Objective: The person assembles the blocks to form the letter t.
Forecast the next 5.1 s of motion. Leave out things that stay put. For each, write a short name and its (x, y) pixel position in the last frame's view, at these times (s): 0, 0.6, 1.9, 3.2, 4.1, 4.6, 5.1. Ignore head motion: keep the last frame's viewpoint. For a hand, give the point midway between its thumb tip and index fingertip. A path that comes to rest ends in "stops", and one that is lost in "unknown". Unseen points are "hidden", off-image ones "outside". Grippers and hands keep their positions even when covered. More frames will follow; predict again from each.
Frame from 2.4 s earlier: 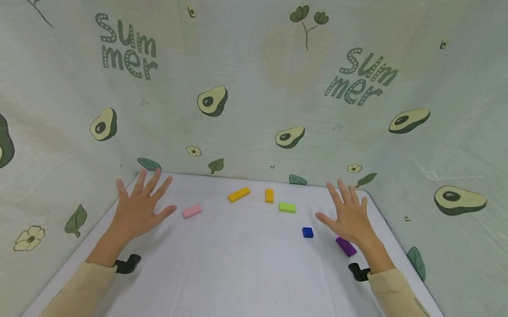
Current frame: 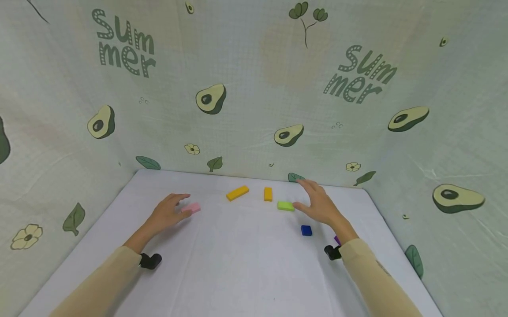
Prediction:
right hand: (298, 193) (293, 194) (289, 199) (286, 206) stops

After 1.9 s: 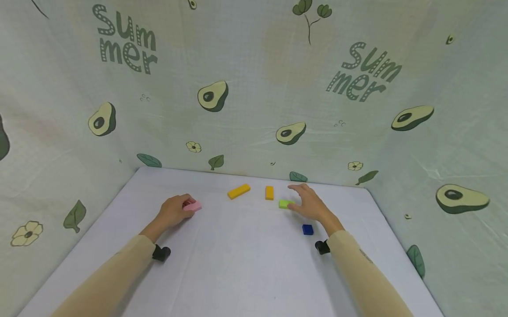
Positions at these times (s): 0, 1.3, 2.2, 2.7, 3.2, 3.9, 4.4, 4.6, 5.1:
pink block: (192, 207) (193, 206) (193, 207) (193, 207) (193, 206) (194, 206) (201, 208) (205, 209) (216, 212)
left hand: (193, 209) (193, 209) (194, 211) (193, 210) (193, 210) (195, 209) (203, 210) (207, 211) (218, 215)
right hand: (291, 198) (287, 205) stops

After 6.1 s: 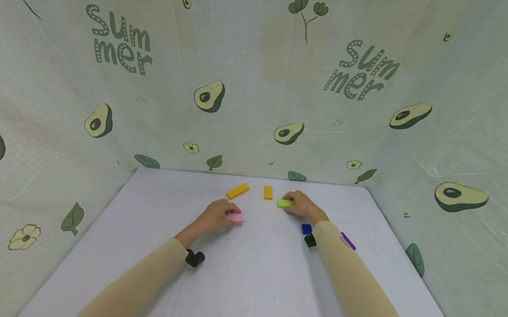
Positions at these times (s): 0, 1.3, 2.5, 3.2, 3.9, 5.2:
pink block: (234, 217) (248, 220) stops
lime green block: (286, 203) (286, 204) (285, 203) (285, 203) (284, 205) (276, 214)
left hand: (238, 221) (252, 224) stops
right hand: (286, 207) (286, 207) (286, 207) (285, 207) (284, 208) (275, 218)

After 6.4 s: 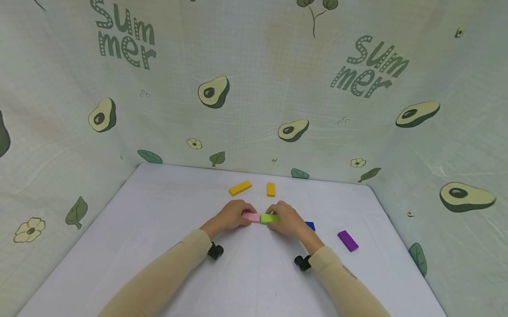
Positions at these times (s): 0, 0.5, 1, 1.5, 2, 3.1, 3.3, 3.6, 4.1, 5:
left hand: (255, 221) (255, 221) (255, 221) (255, 221) (255, 221) (255, 221) (257, 220) (260, 205) (267, 191) (273, 193)

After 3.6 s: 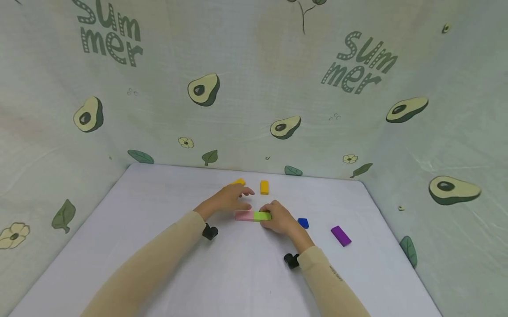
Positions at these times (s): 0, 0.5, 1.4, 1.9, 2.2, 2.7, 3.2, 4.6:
short yellow block: (264, 187) (264, 187) (265, 188) (266, 189) (265, 189) (262, 189) (257, 190) (253, 200)
left hand: (253, 203) (260, 189) (266, 190) (267, 191) (267, 191) (264, 191) (259, 192) (255, 201)

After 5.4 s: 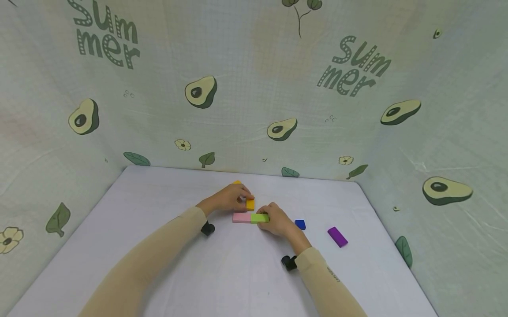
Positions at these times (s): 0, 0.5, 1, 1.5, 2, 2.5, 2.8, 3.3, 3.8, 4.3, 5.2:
left hand: (252, 206) (252, 207) (252, 207) (253, 201) (253, 202) (253, 204) (253, 205) (253, 205) (253, 206) (253, 207) (249, 196)

